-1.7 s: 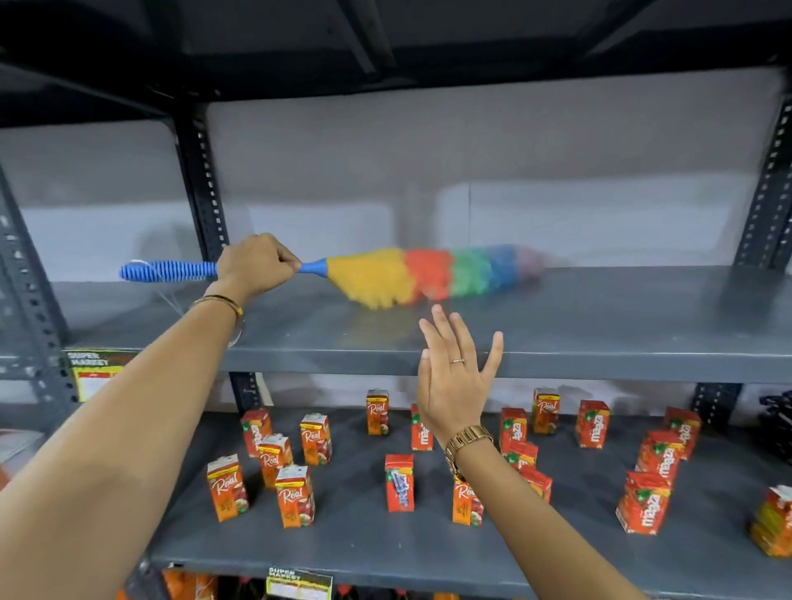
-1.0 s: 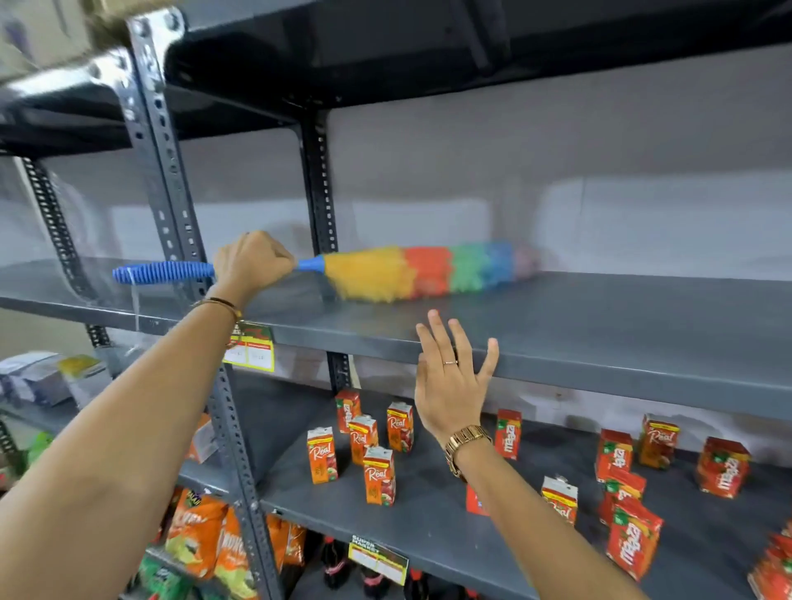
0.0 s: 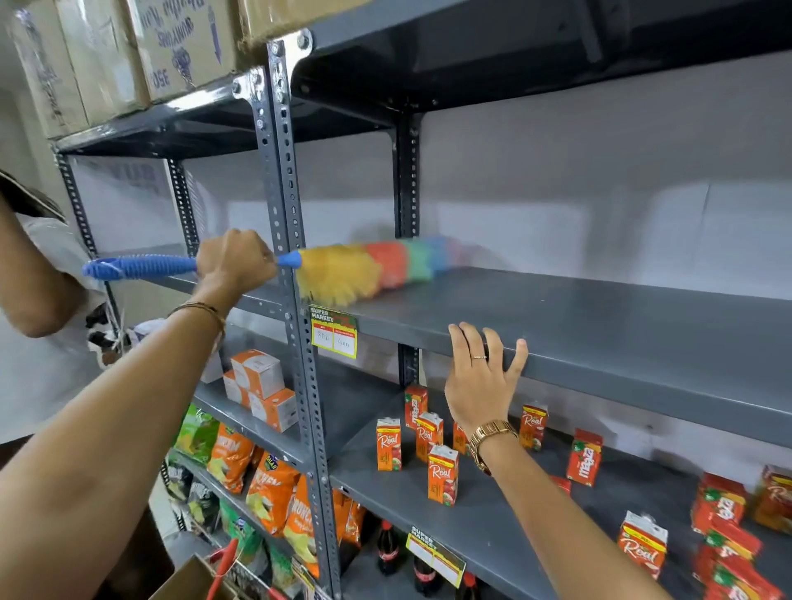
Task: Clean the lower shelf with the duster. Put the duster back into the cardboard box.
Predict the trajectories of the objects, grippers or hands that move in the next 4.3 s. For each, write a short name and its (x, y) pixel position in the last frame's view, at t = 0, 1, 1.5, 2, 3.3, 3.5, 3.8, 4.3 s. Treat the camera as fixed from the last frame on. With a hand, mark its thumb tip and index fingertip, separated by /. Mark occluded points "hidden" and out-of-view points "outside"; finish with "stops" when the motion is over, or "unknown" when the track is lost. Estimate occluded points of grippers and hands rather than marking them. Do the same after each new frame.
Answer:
rainbow duster with blue handle: (309, 265) (444, 257) (563, 278) (743, 271) outside outside hidden outside
left hand: (267, 254)/(266, 260) (377, 240)/(381, 238) (499, 257)/(504, 256) (668, 256)/(678, 254) outside outside unknown
right hand: (464, 372)/(462, 331) (515, 379)/(502, 340) (592, 390)/(587, 349) (711, 433)/(700, 376) unknown

